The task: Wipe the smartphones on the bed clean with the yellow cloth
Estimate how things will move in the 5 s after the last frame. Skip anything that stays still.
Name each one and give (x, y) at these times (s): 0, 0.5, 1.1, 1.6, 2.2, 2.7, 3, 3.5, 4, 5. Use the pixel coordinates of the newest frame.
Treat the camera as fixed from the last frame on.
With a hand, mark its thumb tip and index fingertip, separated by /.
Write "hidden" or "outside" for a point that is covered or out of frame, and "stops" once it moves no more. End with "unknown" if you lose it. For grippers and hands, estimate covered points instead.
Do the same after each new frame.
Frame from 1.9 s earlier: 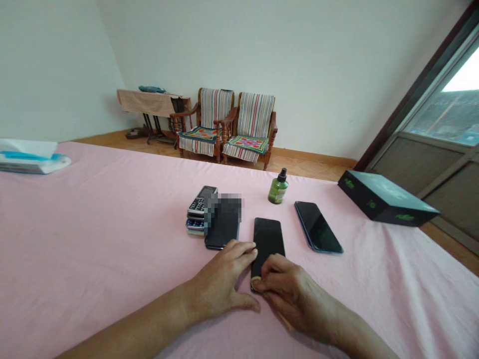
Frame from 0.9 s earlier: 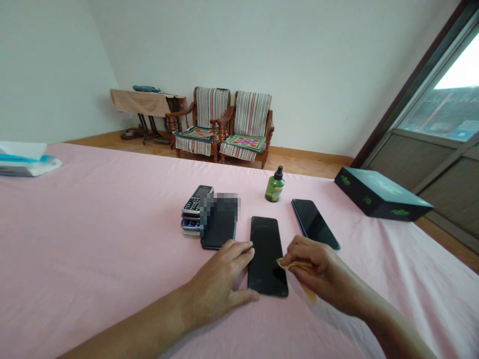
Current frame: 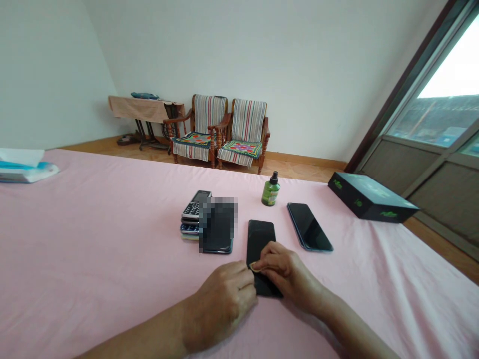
smartphone with silver-gold back: (262, 254) (265, 258) (261, 259) (263, 269) (268, 253) (259, 252) (258, 252) (273, 251) (269, 248) (270, 248)
yellow cloth: (255, 266) (255, 223) (274, 267) (274, 276) (275, 257) (284, 255) (284, 253) (296, 241) (282, 251) (296, 238)
left hand: (262, 295)/(253, 309) (258, 299)/(253, 304) (257, 300)/(251, 282) (252, 271)/(251, 282) (261, 286)/(258, 278) (239, 252)/(247, 248) (241, 259)/(247, 256) (249, 286)/(265, 275) (244, 281)/(258, 276) (246, 279)/(255, 280)
right hand: (263, 269)/(252, 278) (258, 225)/(251, 226) (266, 248)/(262, 249) (258, 255)/(255, 256) (271, 237)/(266, 235) (277, 233)/(276, 234) (281, 233)/(278, 232) (297, 225)/(292, 221) (285, 235)/(274, 228) (300, 223)/(292, 217)

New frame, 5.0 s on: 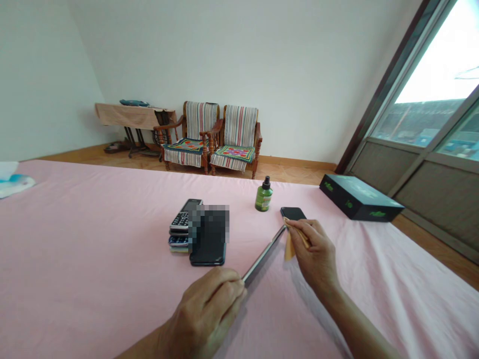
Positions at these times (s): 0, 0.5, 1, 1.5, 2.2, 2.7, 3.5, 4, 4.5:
smartphone with silver-gold back: (263, 257) (262, 258) (257, 256) (260, 254) (253, 255) (253, 253) (246, 248) stops
yellow cloth: (290, 244) (285, 253) (261, 279) (241, 271) (270, 267) (262, 244) (278, 260) (277, 259) (276, 262)
left hand: (239, 293)/(249, 294) (239, 295)/(250, 297) (237, 285)/(244, 289) (234, 284)/(238, 275) (229, 271)/(243, 268) (230, 263)/(238, 264) (221, 251)/(226, 253) (221, 252)/(225, 253) (219, 249)/(222, 247)
right hand: (292, 228)/(285, 222) (286, 235)/(275, 229) (265, 263)/(249, 253) (250, 292)/(231, 281) (275, 252)/(262, 242) (269, 255)/(254, 240) (281, 240)/(276, 243) (280, 240)/(276, 249) (280, 245)/(278, 256)

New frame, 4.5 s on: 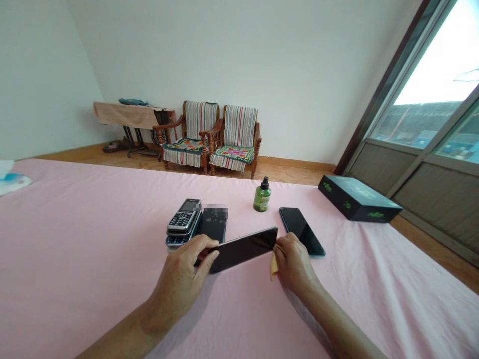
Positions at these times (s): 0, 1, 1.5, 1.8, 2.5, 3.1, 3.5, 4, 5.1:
smartphone with silver-gold back: (241, 250) (245, 241) (261, 234) (246, 261) (256, 254) (251, 256) (252, 254) (263, 250) (251, 258)
yellow cloth: (274, 263) (266, 267) (289, 249) (277, 258) (241, 282) (258, 267) (285, 251) (233, 271) (245, 258)
left hand: (216, 250)/(219, 248) (220, 247)/(217, 245) (224, 261)/(226, 241) (231, 270)/(234, 258) (229, 268)/(230, 257) (230, 265)/(236, 262) (224, 263)/(229, 266) (230, 266)/(230, 274) (228, 270)/(232, 272)
right hand: (278, 246)/(276, 257) (262, 246)/(256, 245) (281, 240)/(276, 243) (276, 260)/(267, 270) (248, 272)/(232, 263) (264, 262)/(249, 251) (288, 242)/(278, 233) (239, 274)/(223, 260) (259, 266)/(244, 254)

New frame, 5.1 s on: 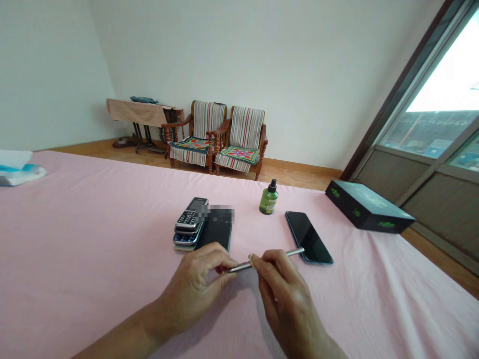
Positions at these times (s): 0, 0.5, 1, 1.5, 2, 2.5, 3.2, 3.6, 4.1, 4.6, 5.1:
smartphone with silver-gold back: (259, 261) (260, 257) (260, 257) (260, 256) (259, 257) (276, 256) (252, 257) (253, 256) (250, 258) stops
yellow cloth: (252, 260) (264, 275) (258, 262) (261, 261) (259, 261) (243, 267) (283, 268) (289, 252) (265, 260) (282, 248) (269, 254)
left hand: (235, 271)/(239, 274) (233, 265)/(237, 270) (233, 265)/(238, 270) (233, 266)/(238, 269) (233, 266)/(238, 270) (233, 272)/(238, 275) (222, 254)/(223, 260) (223, 253)/(224, 259) (225, 254)/(225, 260) (226, 257)/(226, 262) (228, 262)/(228, 269)
right hand: (267, 269)/(252, 256) (272, 271)/(258, 257) (271, 271)/(255, 260) (272, 270)/(256, 262) (271, 268)/(255, 262) (254, 277)/(239, 261) (288, 254)/(291, 273) (295, 239)/(288, 230) (269, 253)/(259, 234) (289, 237)/(286, 235) (270, 248)/(265, 246)

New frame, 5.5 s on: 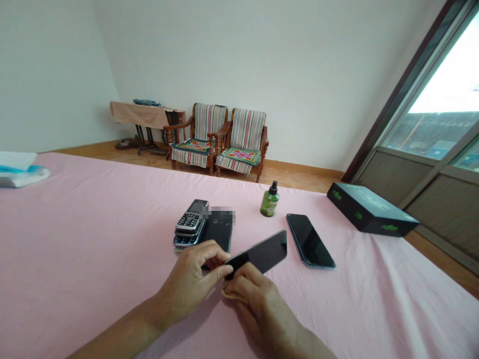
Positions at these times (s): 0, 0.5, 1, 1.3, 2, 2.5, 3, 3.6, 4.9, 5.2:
smartphone with silver-gold back: (256, 257) (256, 264) (258, 259) (270, 247) (260, 270) (252, 279) (250, 281) (255, 284) stops
yellow cloth: (233, 296) (290, 260) (299, 266) (308, 256) (291, 281) (280, 298) (257, 277) (253, 262) (257, 252) (249, 248)
left hand: (231, 266)/(231, 272) (229, 264)/(229, 270) (228, 260)/(229, 263) (232, 269)/(241, 250) (247, 295)/(253, 275) (234, 293)/(245, 301) (252, 344)/(246, 315) (252, 339)/(249, 311) (251, 335)/(250, 321) (252, 338)/(251, 320)
right hand: (238, 292)/(226, 302) (290, 239)/(286, 237) (291, 244)/(290, 251) (311, 247)/(303, 244) unknown

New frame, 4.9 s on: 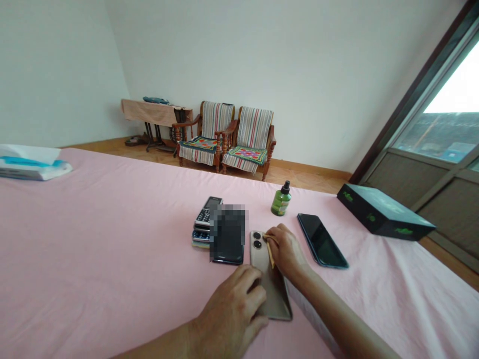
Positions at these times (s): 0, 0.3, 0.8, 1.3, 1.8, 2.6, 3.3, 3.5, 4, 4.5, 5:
smartphone with silver-gold back: (270, 276) (270, 277) (271, 278) (269, 281) (269, 278) (270, 273) (266, 270) (267, 271) (264, 278) (264, 260) (267, 271)
yellow cloth: (269, 249) (262, 245) (259, 247) (257, 255) (266, 263) (275, 243) (279, 290) (272, 302) (255, 253) (261, 276) (267, 306)
left hand: (267, 327)/(267, 313) (267, 329)/(267, 312) (266, 324)/(268, 311) (264, 325)/(267, 312) (264, 317)/(271, 311) (262, 316)/(271, 307) (264, 324)/(264, 310) (259, 317)/(263, 318) (256, 319)/(258, 330) (256, 315)/(257, 292) (262, 348)/(265, 289)
right hand: (269, 239)/(263, 242) (261, 232)/(255, 237) (257, 234)/(249, 238) (257, 245)/(249, 251) (267, 252)/(257, 255) (275, 235)/(266, 235) (279, 293)/(270, 300) (272, 311)/(262, 311) (258, 252)/(246, 257) (261, 291)/(246, 297) (273, 328)/(249, 321)

